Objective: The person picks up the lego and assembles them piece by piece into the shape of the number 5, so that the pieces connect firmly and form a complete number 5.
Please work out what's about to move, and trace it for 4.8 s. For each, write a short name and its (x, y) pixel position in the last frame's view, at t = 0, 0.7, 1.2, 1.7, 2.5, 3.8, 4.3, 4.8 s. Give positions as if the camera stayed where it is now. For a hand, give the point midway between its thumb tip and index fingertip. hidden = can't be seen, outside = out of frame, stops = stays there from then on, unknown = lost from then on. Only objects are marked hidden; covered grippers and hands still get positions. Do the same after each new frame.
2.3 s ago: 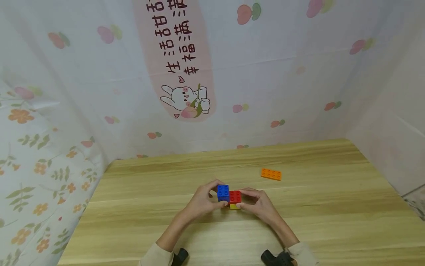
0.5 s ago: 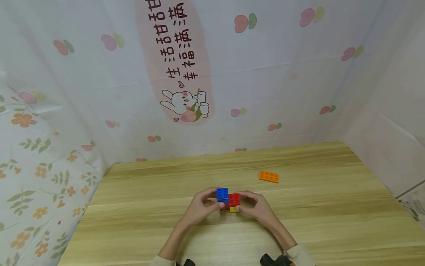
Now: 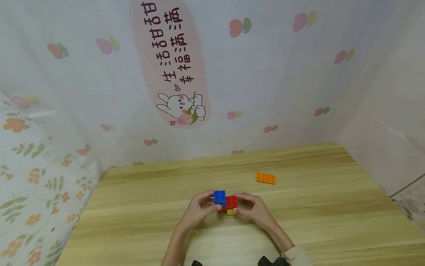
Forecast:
flat orange lego plate: (266, 178) (266, 178) (265, 179) (265, 179) (265, 178) (251, 173) (239, 179) (228, 190)
left hand: (224, 201) (223, 201) (223, 202) (223, 201) (223, 201) (213, 185) stops
right hand: (234, 204) (239, 199) (264, 181) (271, 180) (272, 180) (257, 176) (246, 181) (234, 191)

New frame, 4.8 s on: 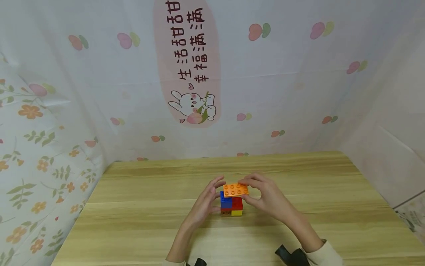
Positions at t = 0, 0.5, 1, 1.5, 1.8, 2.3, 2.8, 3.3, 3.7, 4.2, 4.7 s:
left hand: (221, 182) (223, 186) (224, 186) (226, 189) stops

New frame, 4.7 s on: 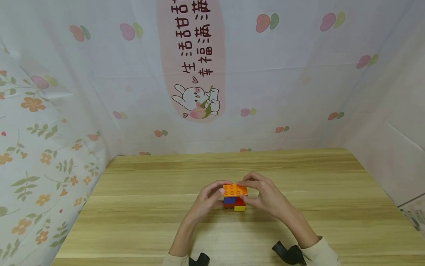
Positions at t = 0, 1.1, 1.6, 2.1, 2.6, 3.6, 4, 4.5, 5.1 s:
left hand: (231, 187) (231, 188) (231, 188) (231, 188) (231, 188) (225, 182) (213, 186) (223, 211) (228, 200)
right hand: (241, 192) (242, 193) (242, 193) (242, 193) (242, 193) (244, 191) (259, 198) (250, 212) (247, 202)

